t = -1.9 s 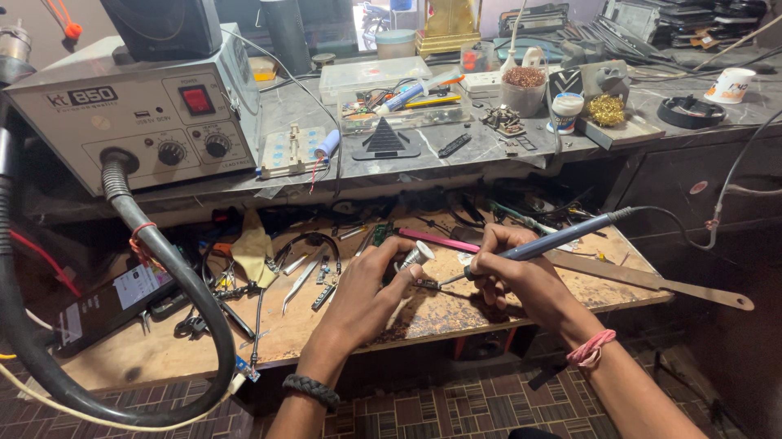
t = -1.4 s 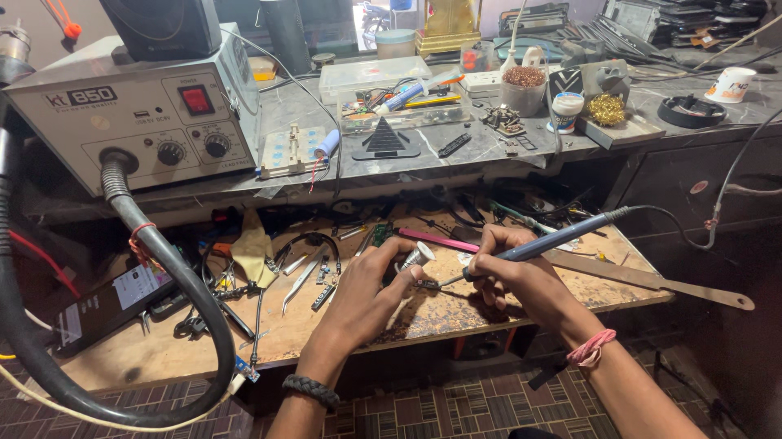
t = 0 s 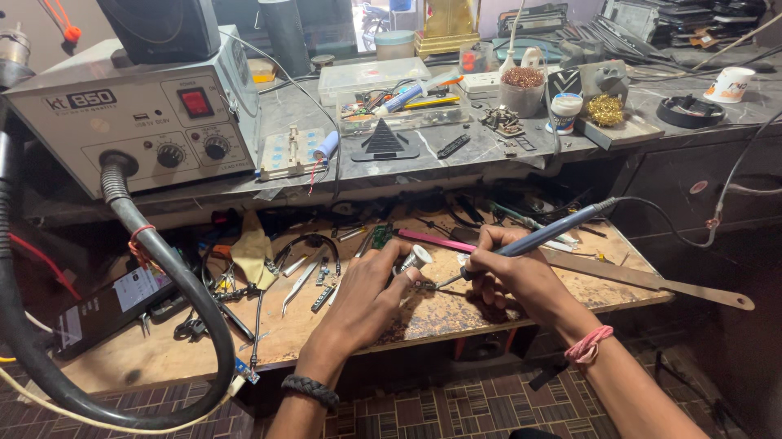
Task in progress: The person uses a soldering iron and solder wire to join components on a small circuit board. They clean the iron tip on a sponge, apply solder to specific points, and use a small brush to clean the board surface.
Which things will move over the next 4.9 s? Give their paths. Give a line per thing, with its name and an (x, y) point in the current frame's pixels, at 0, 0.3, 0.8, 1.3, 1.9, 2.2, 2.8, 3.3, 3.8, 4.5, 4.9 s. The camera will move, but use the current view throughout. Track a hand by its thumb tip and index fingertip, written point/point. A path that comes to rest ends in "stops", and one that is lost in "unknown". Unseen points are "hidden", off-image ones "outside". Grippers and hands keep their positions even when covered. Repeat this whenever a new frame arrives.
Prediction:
blue soldering iron: (535, 238) (529, 233) (552, 230) (547, 232) (539, 230) (539, 229) (562, 238) (544, 249) stops
solder wire spool: (413, 260) (412, 260) (395, 243) (395, 253) (395, 255) (395, 255) (397, 255) (391, 257) (373, 242) (366, 256) (363, 242)
left hand: (414, 270)/(407, 260) (413, 272)/(406, 264) (395, 252)/(397, 248) (395, 272)/(387, 226) (417, 289)/(416, 287) (416, 290)/(415, 289) (416, 289)/(416, 277) (394, 273)/(393, 250) (371, 252)/(362, 223) (373, 270)/(374, 237) (409, 284)/(410, 266)
right hand: (467, 256)/(480, 268) (467, 250)/(481, 264) (490, 231)/(492, 243) (479, 226)/(484, 250) (479, 233)/(493, 253) (476, 234)/(492, 255) (500, 221)/(497, 227) (473, 238)/(472, 243) (470, 241)/(467, 247) (476, 236)/(471, 244) (467, 239)/(461, 247)

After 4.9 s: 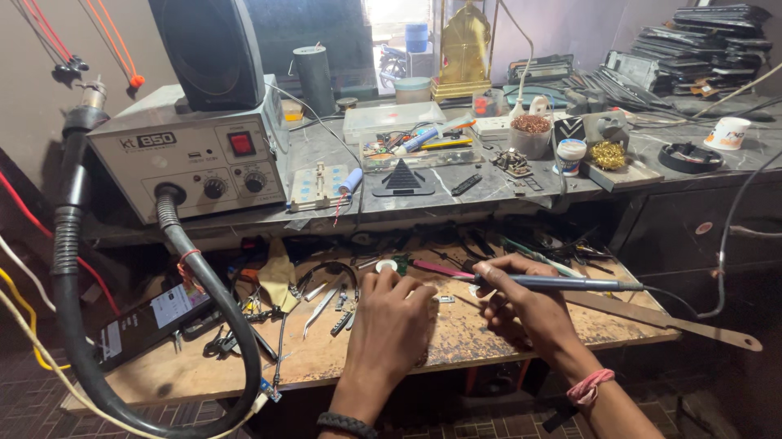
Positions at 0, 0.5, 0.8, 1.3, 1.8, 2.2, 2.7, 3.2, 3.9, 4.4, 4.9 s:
blue soldering iron: (550, 282) (552, 286) (555, 286) (544, 298) (555, 289) (536, 296) stops
right hand: (483, 269)/(477, 276) (479, 293)/(485, 302) (481, 290)/(485, 298) (505, 272)/(507, 274) (500, 268)/(508, 279) (492, 269)/(500, 273) (498, 269)/(504, 270) (501, 263)/(518, 264) (499, 272)/(505, 275) (493, 275)/(501, 275) (504, 274)/(510, 271)

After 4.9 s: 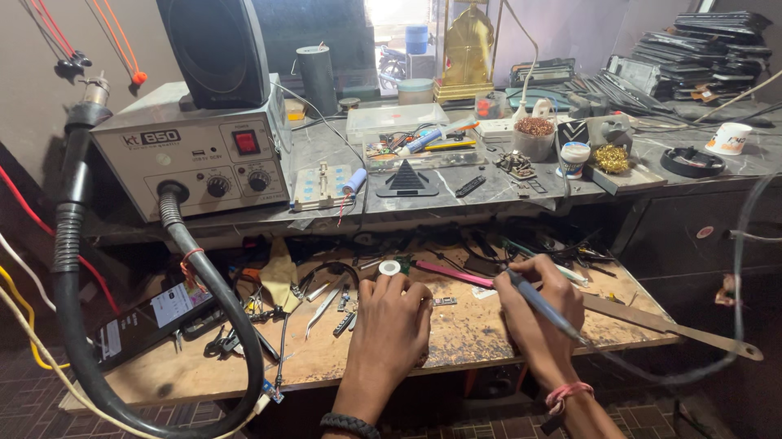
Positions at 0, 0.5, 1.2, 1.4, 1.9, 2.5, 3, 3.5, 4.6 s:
blue soldering iron: (538, 301) (537, 301) (537, 305) (539, 302) (539, 304) (549, 303) (561, 301) (552, 295) (561, 285)
left hand: (428, 304)/(423, 300) (428, 305)/(423, 300) (431, 306)/(425, 302) (430, 305)/(424, 301) (432, 305)/(424, 302) (430, 311)/(426, 306) (435, 315)/(432, 311) (437, 315)/(432, 312) (407, 295)/(410, 282)
right hand: (507, 276)/(513, 272) (501, 274)/(513, 273) (497, 276)/(506, 273) (501, 274)/(508, 276) (499, 275)/(503, 270) (489, 279)/(493, 277) (484, 303)/(486, 298) (482, 301)/(489, 302) (493, 276)/(496, 284)

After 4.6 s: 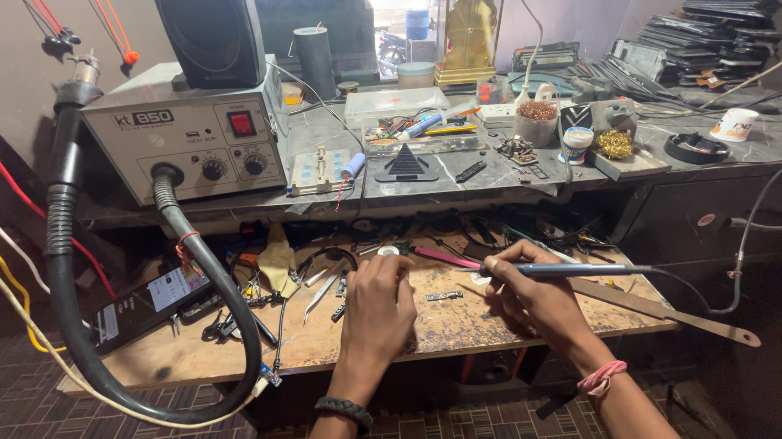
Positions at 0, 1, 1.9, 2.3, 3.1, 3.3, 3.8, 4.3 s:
blue soldering iron: (560, 270) (566, 283) (678, 158) (671, 140) (699, 124) (684, 125) (686, 115) (698, 114)
left hand: (405, 279)/(408, 267) (420, 288)/(421, 289) (417, 298)/(418, 283) (417, 298)/(417, 284) (423, 286)/(419, 282) stops
right hand: (492, 260)/(494, 269) (510, 251)/(507, 255) (649, 147)/(657, 136) (633, 135)/(632, 132) (638, 119)/(645, 131) (620, 135)/(625, 136) (625, 138)/(628, 140) (625, 125)/(633, 131)

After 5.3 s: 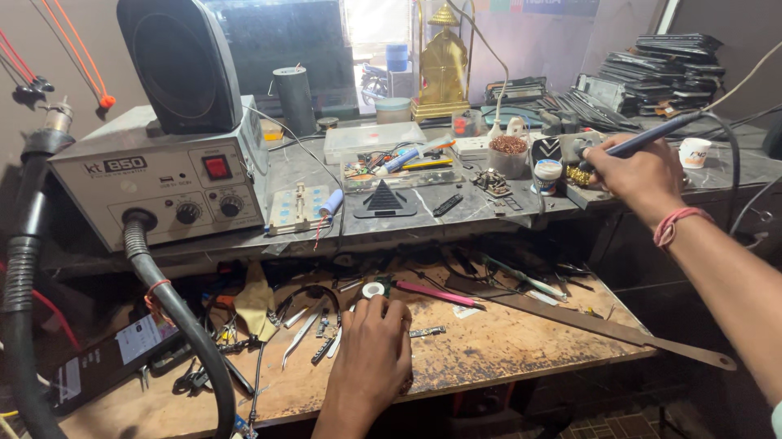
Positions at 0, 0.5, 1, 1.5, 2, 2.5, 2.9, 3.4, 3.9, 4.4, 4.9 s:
blue soldering iron: (640, 139) (640, 138) (629, 150) (635, 149) (638, 149) (637, 158) (672, 135) (628, 276) (547, 328) stops
right hand: (589, 153)/(593, 164) (590, 152)/(595, 163) (582, 173)/(588, 162) (584, 167)/(596, 170) (579, 155)/(594, 160) (585, 162)/(594, 166) (612, 138)/(614, 147) (560, 246)/(555, 244) (473, 321)/(470, 313) (470, 320)/(470, 315) (480, 309)/(480, 302)

